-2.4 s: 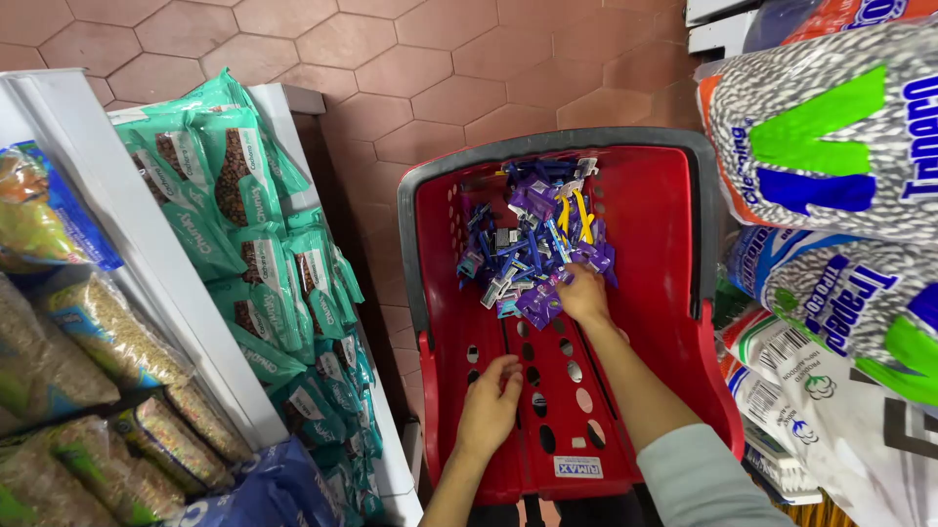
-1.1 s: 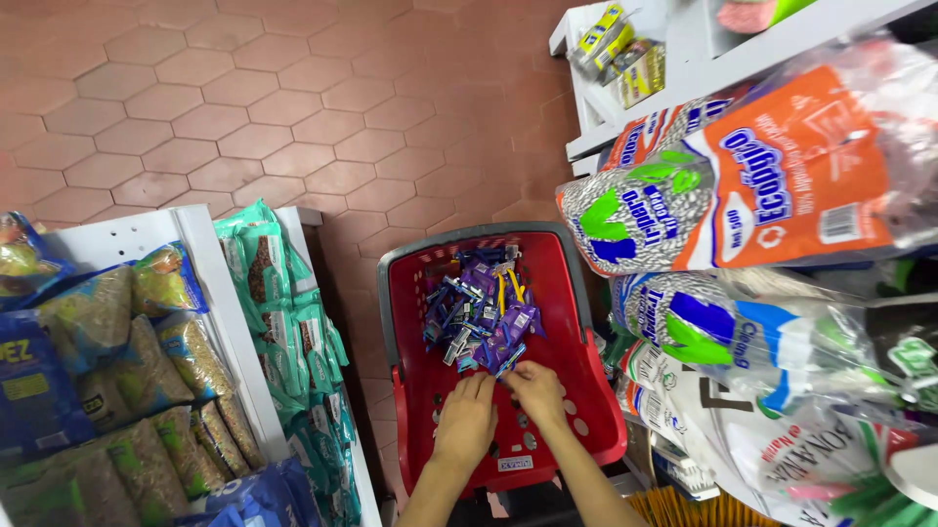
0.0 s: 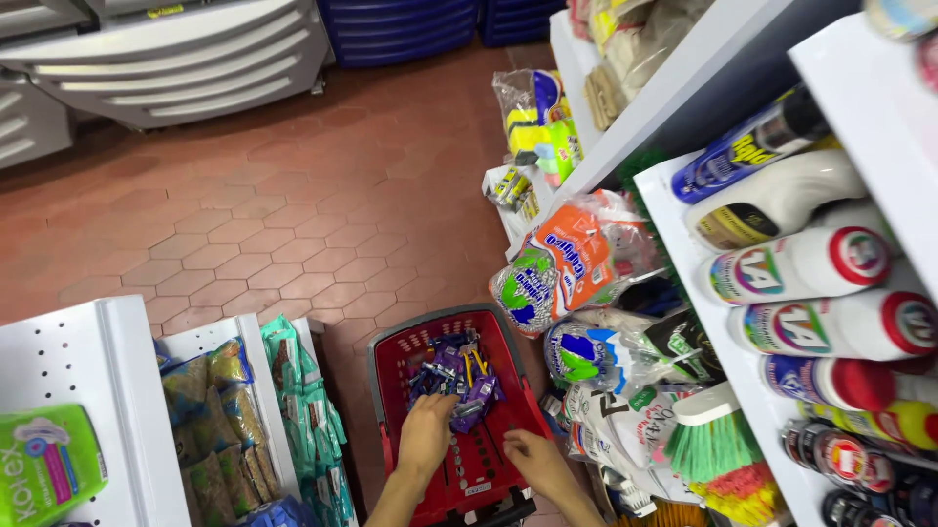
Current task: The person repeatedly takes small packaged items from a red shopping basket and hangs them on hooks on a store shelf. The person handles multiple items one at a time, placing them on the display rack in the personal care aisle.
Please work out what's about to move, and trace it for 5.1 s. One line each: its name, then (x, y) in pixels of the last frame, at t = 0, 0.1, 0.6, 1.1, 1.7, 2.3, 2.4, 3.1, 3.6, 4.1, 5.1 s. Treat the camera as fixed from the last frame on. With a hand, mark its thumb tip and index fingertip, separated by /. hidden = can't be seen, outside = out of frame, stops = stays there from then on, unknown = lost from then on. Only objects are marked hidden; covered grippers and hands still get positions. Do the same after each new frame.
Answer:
blue twin razor pack: (454, 398) (461, 392) (498, 389) (536, 361) (565, 325) (647, 293) (666, 289) outside hidden hidden hidden
left hand: (442, 413)/(456, 397) (447, 406)/(460, 388) (490, 375)/(501, 370) (522, 355)/(538, 351) (547, 306)/(563, 295) (628, 270)/(631, 257) (644, 259)/(655, 248) outside unknown
right hand: (505, 446)/(501, 436) (504, 438)/(501, 420) (510, 391)/(500, 377) (543, 366)/(533, 362) (579, 324)/(568, 325) (694, 278)/(676, 262) (720, 274)/(704, 256) outside unknown

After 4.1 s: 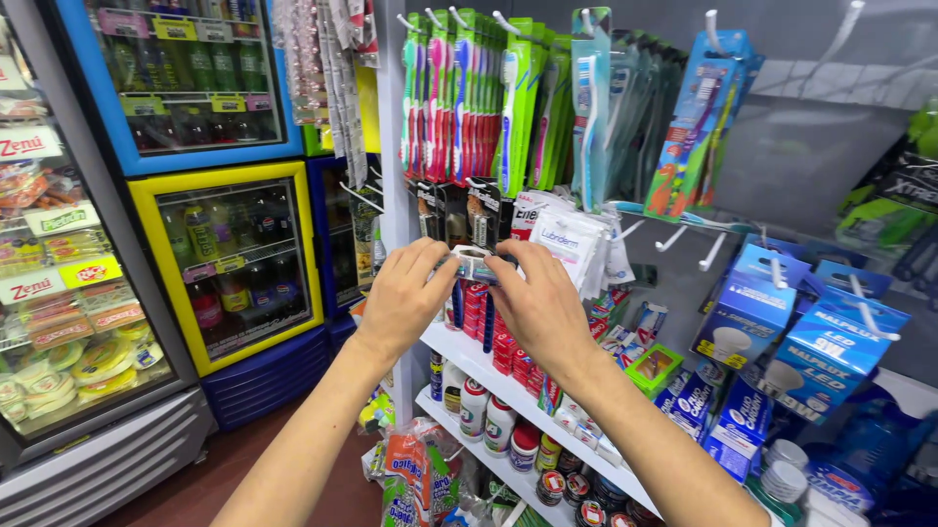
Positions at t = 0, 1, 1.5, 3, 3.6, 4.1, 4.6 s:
blue twin razor pack: (473, 269) (618, 208) (702, 155) outside (917, 77) (910, 71) (903, 76)
left hand: (454, 270)/(455, 260) (586, 195)/(596, 199) (670, 143)/(678, 146) (876, 57)/(927, 36) (851, 91)/(891, 70) (846, 120)/(891, 88) (843, 135)/(888, 100)
right hand: (499, 287)/(488, 259) (654, 232)/(633, 215) (746, 185)/(720, 165) outside outside/(934, 77) outside/(912, 84) outside/(913, 94)

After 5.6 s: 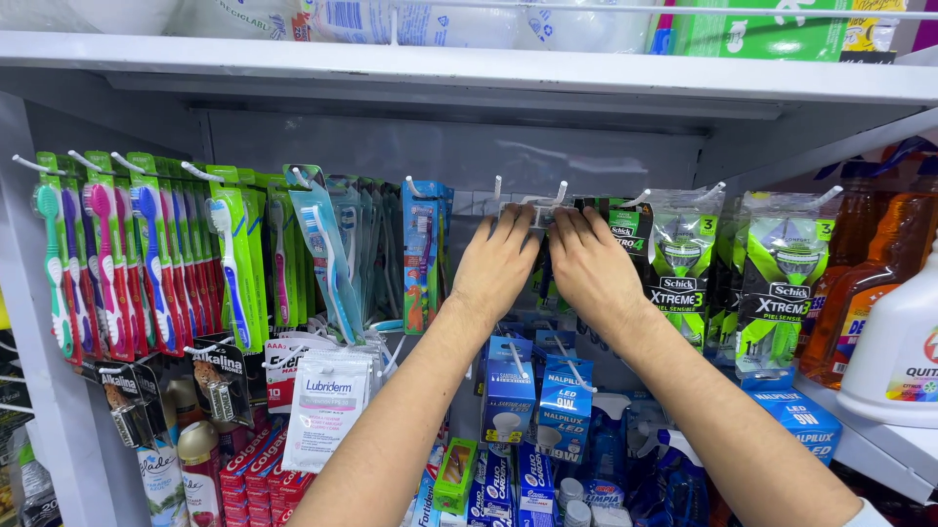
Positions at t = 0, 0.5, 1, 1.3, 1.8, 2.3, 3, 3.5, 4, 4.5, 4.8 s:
left hand: (516, 260)/(530, 236) (516, 261)/(524, 244) (513, 262)/(519, 242) (513, 265)/(519, 245) (507, 271)/(517, 245) (503, 279)/(511, 253) (509, 278)/(521, 244) (506, 279)/(520, 242) (522, 264)/(530, 239) (516, 271)/(527, 251) (516, 282)/(529, 255)
right hand: (560, 247)/(551, 224) (551, 257)/(544, 231) (547, 263)/(542, 235) (540, 268)/(540, 238) (538, 265)/(540, 236) (537, 244)/(539, 222) (538, 267)/(549, 227) (521, 284)/(548, 233) (528, 278)/(551, 231) stops

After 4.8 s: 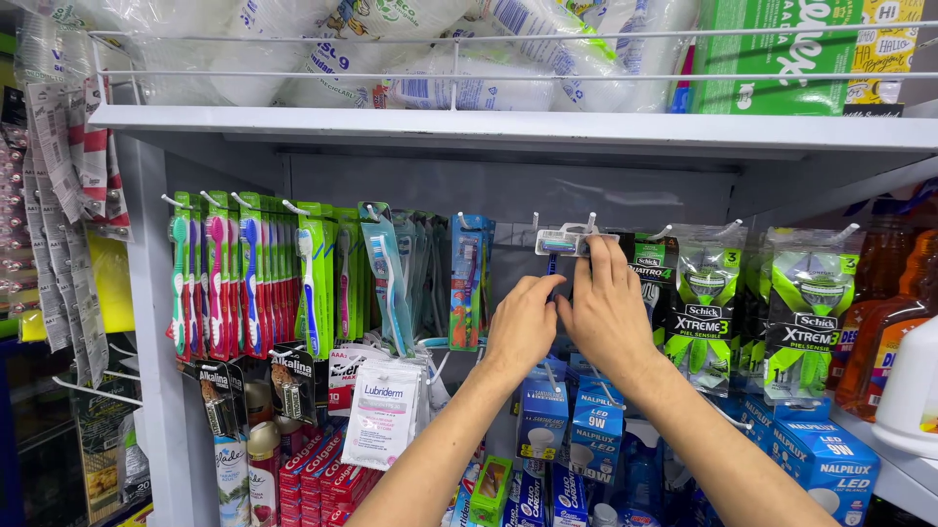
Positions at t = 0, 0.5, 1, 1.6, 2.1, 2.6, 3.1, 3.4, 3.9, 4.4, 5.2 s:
blue twin razor pack: (566, 244) (588, 216) (541, 262) (464, 360) outside outside (491, 509) (532, 409) (571, 276) (561, 225) (551, 237)
left hand: (548, 303)/(562, 278) (557, 284)/(574, 249) (535, 310)/(533, 305) (455, 400)/(425, 382) outside outside outside/(469, 516) (505, 432)/(519, 411) (552, 284)/(563, 278) (539, 224)/(553, 223) (532, 254)/(541, 249)
right hand: (562, 300)/(584, 260) (571, 283)/(601, 238) (544, 322)/(553, 279) (493, 413)/(498, 366) outside/(408, 520) outside (511, 508)/(520, 472) (553, 431)/(561, 393) (588, 286)/(600, 276) (581, 233)/(578, 216) (574, 261)/(550, 244)

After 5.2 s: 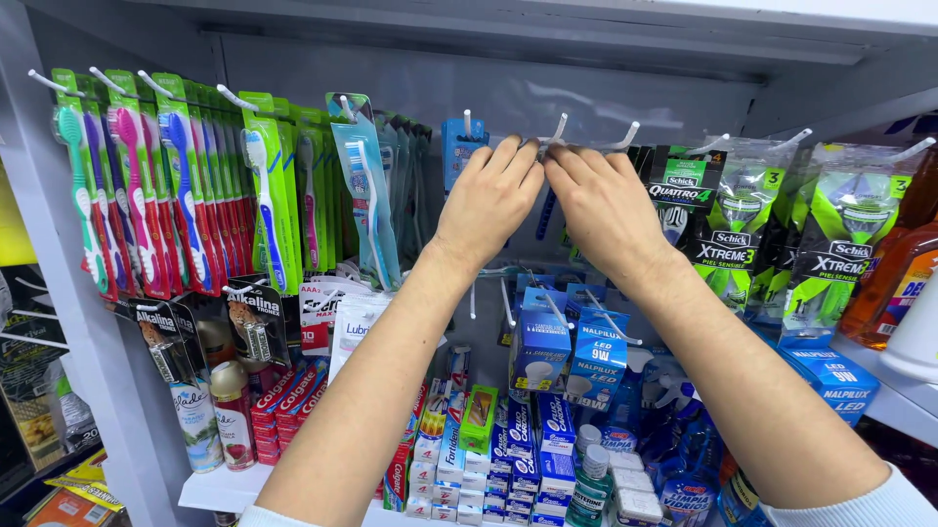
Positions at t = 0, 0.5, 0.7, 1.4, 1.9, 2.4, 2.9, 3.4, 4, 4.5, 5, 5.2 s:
blue twin razor pack: (544, 155) (539, 155) (536, 154) (533, 161) (525, 162) (519, 166) (522, 173) stops
left hand: (523, 174)/(536, 168) (516, 183)/(533, 165) (513, 190)/(532, 166) (532, 197)/(531, 175) (523, 216)/(519, 187) (519, 224)/(517, 194) (519, 241)/(515, 216) (526, 254)/(525, 234) (535, 245)/(535, 225) (527, 286)/(542, 246) (500, 356)/(513, 313) (496, 421)/(506, 371)
right hand: (574, 184)/(546, 162) (572, 192)/(543, 159) (570, 194)/(541, 163) (551, 205)/(531, 176) (536, 208)/(521, 183) (533, 218)/(515, 194) (548, 245)/(525, 211) (572, 271)/(544, 231) (606, 289)/(576, 254) (597, 304)/(578, 271) (596, 351)/(577, 318) (574, 391)/(555, 361)

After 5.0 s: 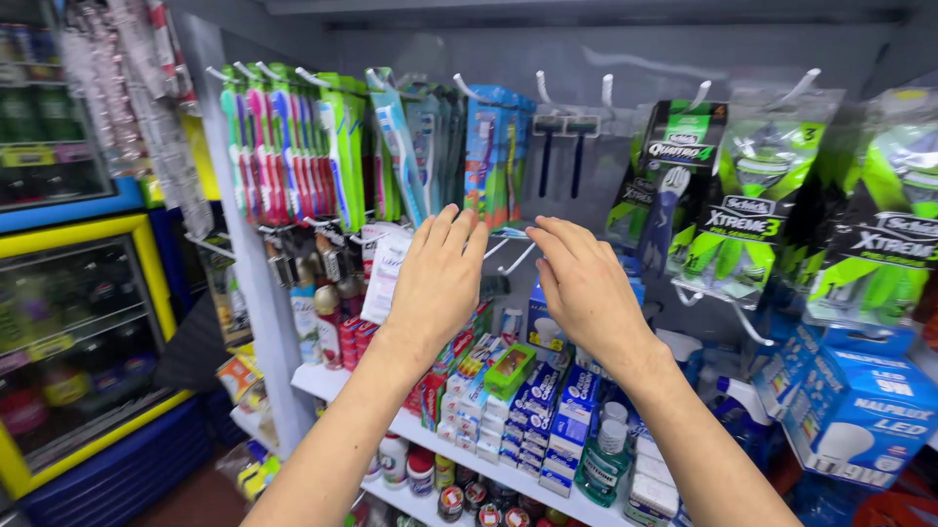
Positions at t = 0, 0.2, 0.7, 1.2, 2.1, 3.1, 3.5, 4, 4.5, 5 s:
left hand: (471, 259)/(483, 225) (455, 301)/(464, 264) (384, 403)/(390, 368) outside/(293, 513) outside outside outside outside outside outside
right hand: (543, 261)/(531, 233) (513, 287)/(499, 260) (441, 377)/(422, 357) (351, 517)/(337, 504) outside outside outside outside outside outside

